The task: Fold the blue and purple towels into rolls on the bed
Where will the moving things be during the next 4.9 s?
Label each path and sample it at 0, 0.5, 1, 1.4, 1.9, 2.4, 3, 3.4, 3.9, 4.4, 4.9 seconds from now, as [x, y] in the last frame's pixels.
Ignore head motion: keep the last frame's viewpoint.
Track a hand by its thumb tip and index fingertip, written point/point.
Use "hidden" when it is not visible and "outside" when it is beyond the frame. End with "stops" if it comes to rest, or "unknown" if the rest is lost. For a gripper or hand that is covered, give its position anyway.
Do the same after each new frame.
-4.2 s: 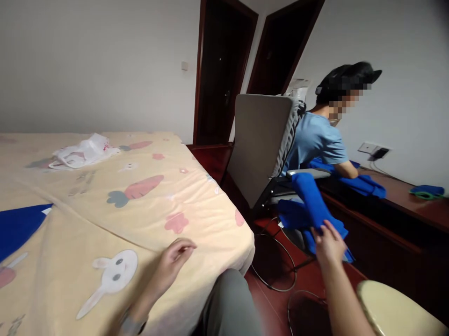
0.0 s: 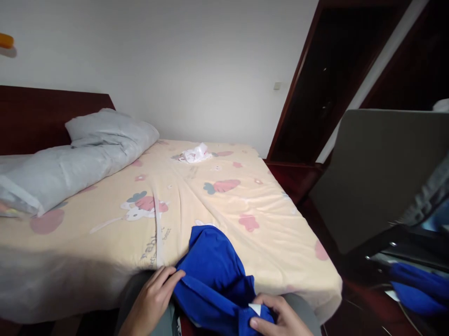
blue towel: [214, 280] [217, 234] [219, 195] [241, 121] [226, 203] [233, 249] [236, 135] [228, 196] [226, 208] [225, 206] [225, 210]

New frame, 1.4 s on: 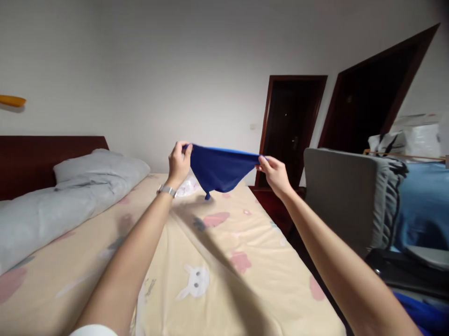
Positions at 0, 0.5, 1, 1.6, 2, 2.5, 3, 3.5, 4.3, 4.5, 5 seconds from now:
blue towel: [220, 170] [214, 245] [220, 301] [218, 178] [217, 235] [216, 249] [215, 246] [216, 250] stops
left hand: [190, 148]/[190, 147] [177, 281]/[186, 275] [176, 244]/[175, 243] [192, 162]/[192, 160] [196, 265]/[196, 267] [189, 279]/[185, 288] [189, 282]/[177, 292] [188, 285]/[179, 294] [187, 286]/[194, 288] [193, 292]/[195, 289] [181, 300]/[193, 293]
right hand: [260, 158]/[256, 165] [254, 280]/[249, 283] [267, 265]/[274, 280] [255, 168]/[251, 169] [246, 262]/[245, 269] [247, 282]/[254, 297] [247, 278]/[251, 289] [251, 287]/[255, 296] [253, 277]/[256, 284] [248, 287]/[248, 287] [250, 282]/[251, 282]

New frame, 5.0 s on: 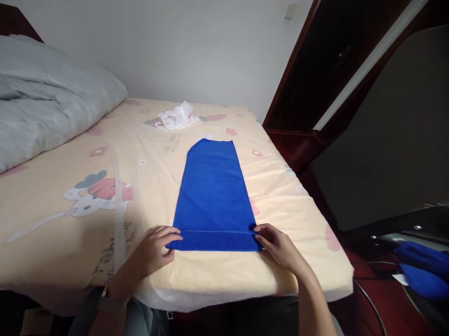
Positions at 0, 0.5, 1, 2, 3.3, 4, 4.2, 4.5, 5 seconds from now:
left hand: [168, 248]/[183, 240] [170, 245]/[182, 240] [174, 233]/[177, 228] [178, 228]/[176, 232] [173, 225]/[176, 222] [174, 232]/[173, 218] [175, 232]/[179, 222] [174, 228]/[179, 227] [168, 237]/[183, 226]
right hand: [257, 234]/[255, 231] [253, 240]/[249, 238] [254, 230]/[250, 229] [254, 229]/[252, 229] [254, 221]/[250, 221] [255, 229]/[253, 217] [254, 225]/[253, 216] [257, 226]/[251, 226] [253, 235]/[247, 224]

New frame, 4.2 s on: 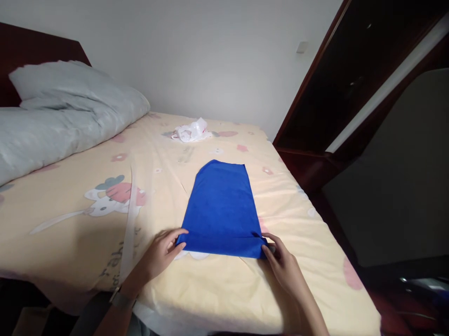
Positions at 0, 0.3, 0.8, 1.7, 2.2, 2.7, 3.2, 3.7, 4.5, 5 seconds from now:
left hand: [183, 242]/[188, 232] [183, 237]/[188, 237] [176, 246]/[191, 236] [182, 229]/[185, 225] [183, 236]/[183, 228] [179, 235]/[183, 230] [181, 236]/[188, 229] [183, 233]/[179, 240] [185, 235]/[177, 242] [185, 237]/[176, 247]
right hand: [264, 245]/[262, 235] [267, 246]/[261, 245] [263, 255]/[257, 242] [263, 245]/[258, 239] [262, 245]/[260, 244] [267, 249]/[265, 243] [261, 238]/[257, 233] [264, 243]/[259, 239] [261, 240]/[262, 237] [263, 244]/[260, 238]

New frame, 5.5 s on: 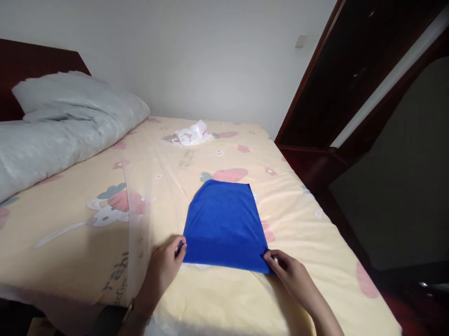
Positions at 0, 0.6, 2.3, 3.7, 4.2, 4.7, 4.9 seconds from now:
blue towel: [224, 227] [224, 215] [224, 239] [224, 227] [222, 221] [222, 231] [223, 225]
left hand: [185, 242]/[185, 244] [184, 239]/[188, 232] [192, 214]/[190, 214] [187, 236]/[187, 234] [190, 225]/[182, 233] [178, 249]/[186, 234] [180, 237]/[187, 231]
right hand: [266, 254]/[265, 257] [267, 243]/[266, 234] [279, 241]/[275, 241] [270, 242]/[265, 235] [260, 230]/[261, 224] [265, 259]/[263, 243] [264, 240]/[261, 228]

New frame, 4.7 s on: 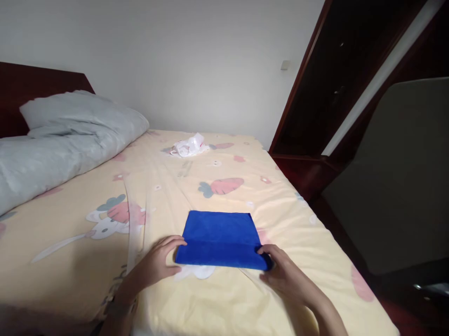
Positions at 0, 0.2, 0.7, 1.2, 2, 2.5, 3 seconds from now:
blue towel: [221, 240] [222, 234] [220, 223] [221, 209] outside outside outside
left hand: [179, 259]/[186, 244] [180, 248]/[187, 241] [185, 234]/[194, 221] [199, 212]/[197, 210] outside [234, 271]/[229, 268] [171, 250]/[171, 243]
right hand: [264, 267]/[260, 251] [262, 247]/[259, 236] [254, 238]/[246, 221] [245, 213]/[248, 212] unknown

